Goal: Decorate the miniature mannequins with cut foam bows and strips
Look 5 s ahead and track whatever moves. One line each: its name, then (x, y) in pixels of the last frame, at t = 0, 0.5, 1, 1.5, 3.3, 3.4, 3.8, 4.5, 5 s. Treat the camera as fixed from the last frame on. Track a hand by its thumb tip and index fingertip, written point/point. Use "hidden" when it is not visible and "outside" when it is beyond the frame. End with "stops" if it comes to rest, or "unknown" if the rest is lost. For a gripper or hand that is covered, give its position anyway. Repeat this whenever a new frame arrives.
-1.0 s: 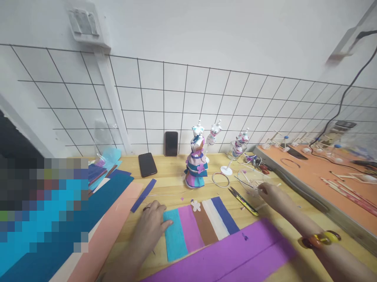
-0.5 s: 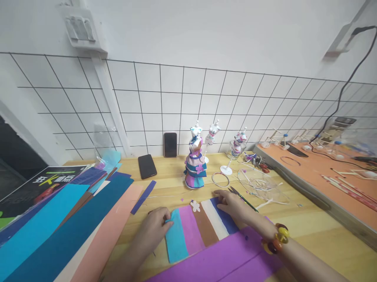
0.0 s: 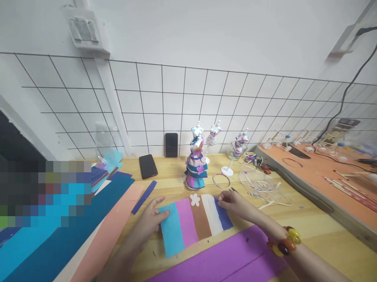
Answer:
multicolor striped sheet: (197, 222) (205, 237) (211, 242) (204, 224) (187, 220) stops
white flower cutout: (195, 201) (196, 216) (196, 216) hidden hidden hidden hidden hidden hidden
left hand: (172, 208)/(165, 197) (173, 224)/(168, 209) (179, 226)/(177, 211) (175, 216)/(170, 196) (162, 205)/(157, 195) (162, 204)/(158, 196) (161, 203)/(157, 195) (182, 175)/(179, 167) (195, 156)/(192, 150)
right hand: (218, 204)/(221, 204) (224, 215)/(223, 210) (236, 219)/(231, 213) (232, 215)/(228, 203) unknown

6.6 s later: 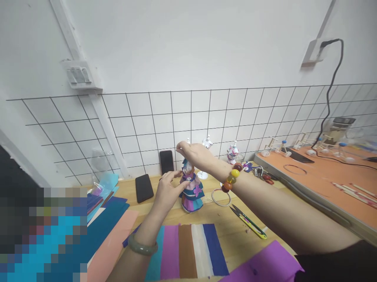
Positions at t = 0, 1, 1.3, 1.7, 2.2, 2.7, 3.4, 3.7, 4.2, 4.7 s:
thin tape roll ring: (221, 197) (221, 197) (221, 197) (221, 197) (221, 197) (221, 197) (221, 197) (221, 197) (222, 205) (222, 214)
left hand: (187, 182)/(184, 173) (188, 177)/(180, 165) (184, 183)/(175, 172) (176, 198)/(174, 187) (177, 221)/(181, 210) (177, 222)/(182, 211) (168, 213)/(176, 210) (167, 213)/(172, 207) (186, 227)/(194, 223) (203, 217)/(208, 231)
right hand: (178, 152)/(180, 149) (180, 150)/(180, 149) (180, 149)/(181, 149) (196, 152)/(193, 151) (203, 245)/(201, 253) (222, 242)/(216, 244) (257, 239)/(252, 238) (228, 212)/(225, 215) unknown

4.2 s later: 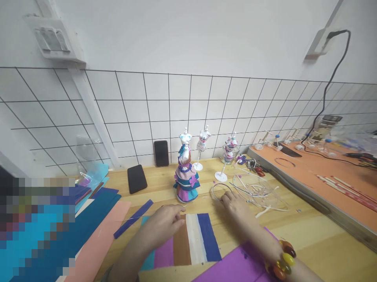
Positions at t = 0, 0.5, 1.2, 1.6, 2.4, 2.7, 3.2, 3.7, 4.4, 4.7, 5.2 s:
thin tape roll ring: (217, 195) (218, 205) (224, 206) (221, 208) (217, 209) (218, 209) (213, 213) (211, 213) stops
yellow and black thread snips: (241, 210) (241, 210) (241, 210) (241, 210) (241, 210) (241, 210) (241, 210) (241, 210) (238, 203) (220, 223) (220, 229)
white tape backing strip: hidden (200, 223) (212, 241) (213, 246) (212, 243) (212, 242) (205, 242) (203, 237) (199, 230) (200, 232) (204, 236)
left hand: (182, 218)/(190, 214) (200, 209)/(204, 221) (215, 246)/(212, 249) (216, 256)/(215, 248) (215, 250)/(214, 247) (216, 247)/(213, 246) (213, 225)/(209, 237) (209, 219)/(204, 223) (203, 213)/(201, 218) (202, 214)/(204, 221) (207, 219)/(209, 229)

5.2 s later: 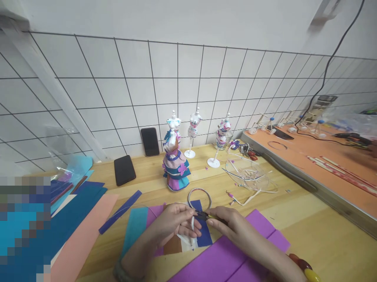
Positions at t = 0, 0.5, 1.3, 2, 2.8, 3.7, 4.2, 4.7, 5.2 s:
yellow and black thread snips: (210, 217) (210, 217) (210, 220) (209, 218) (214, 206) (208, 214) (203, 221) (203, 223) (213, 205)
white tape backing strip: (193, 226) (193, 227) (193, 229) (193, 228) (191, 232) (174, 232) (176, 235) stops
left hand: (197, 209)/(198, 218) (199, 212)/(198, 220) (199, 214)/(199, 223) (192, 201)/(199, 218) (189, 197)/(195, 213) (186, 200)/(185, 206) (193, 207)/(192, 218) (191, 208)/(193, 217) (190, 197)/(192, 206)
right hand: (207, 220)/(203, 223) (208, 220)/(208, 228) (207, 222)/(204, 228) (208, 221)/(205, 223) (212, 203)/(205, 208) (204, 219)/(199, 211) (202, 228)/(196, 214) (201, 230)/(195, 215) (211, 210)/(208, 202)

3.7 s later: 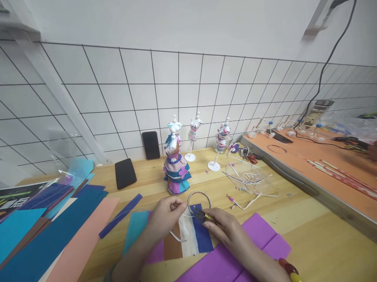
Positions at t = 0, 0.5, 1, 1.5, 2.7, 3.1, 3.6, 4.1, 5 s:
yellow and black thread snips: (209, 218) (204, 225) (204, 227) (214, 209) (239, 209) stops
white tape backing strip: (175, 237) (177, 239) (179, 240) (179, 238) (174, 248) (172, 251) (174, 248) (176, 246) (179, 245)
left hand: (187, 203)/(186, 210) (195, 211)/(194, 222) (192, 212)/(194, 221) (191, 201)/(193, 210) (172, 187)/(185, 196) (170, 187)/(185, 196) (171, 188)/(178, 188) (175, 189)/(177, 182) (180, 179)/(176, 184)
right hand: (205, 223)/(200, 215) (203, 232)/(197, 218) (203, 234)/(196, 219) (213, 213)/(209, 206) (184, 197)/(184, 205) (183, 197)/(185, 206) (179, 195)/(181, 200) (184, 180)/(184, 183) (187, 176)/(182, 178)

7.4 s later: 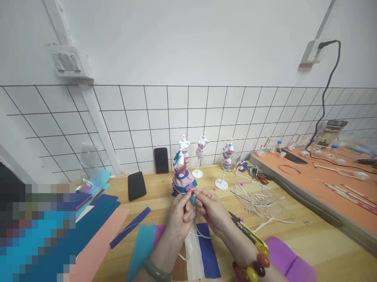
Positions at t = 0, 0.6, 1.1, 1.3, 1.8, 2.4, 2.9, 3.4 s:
left hand: (192, 191)/(190, 198) (192, 191)/(189, 197) (189, 190)/(184, 198) (189, 189)/(183, 200) (191, 190)/(184, 203) stops
right hand: (195, 190)/(192, 193) (193, 192)/(191, 197) (196, 191)/(193, 193) (197, 189)/(195, 189) (193, 191)/(186, 186) (207, 183)/(199, 181) (208, 236)/(204, 239) (202, 249)/(197, 258)

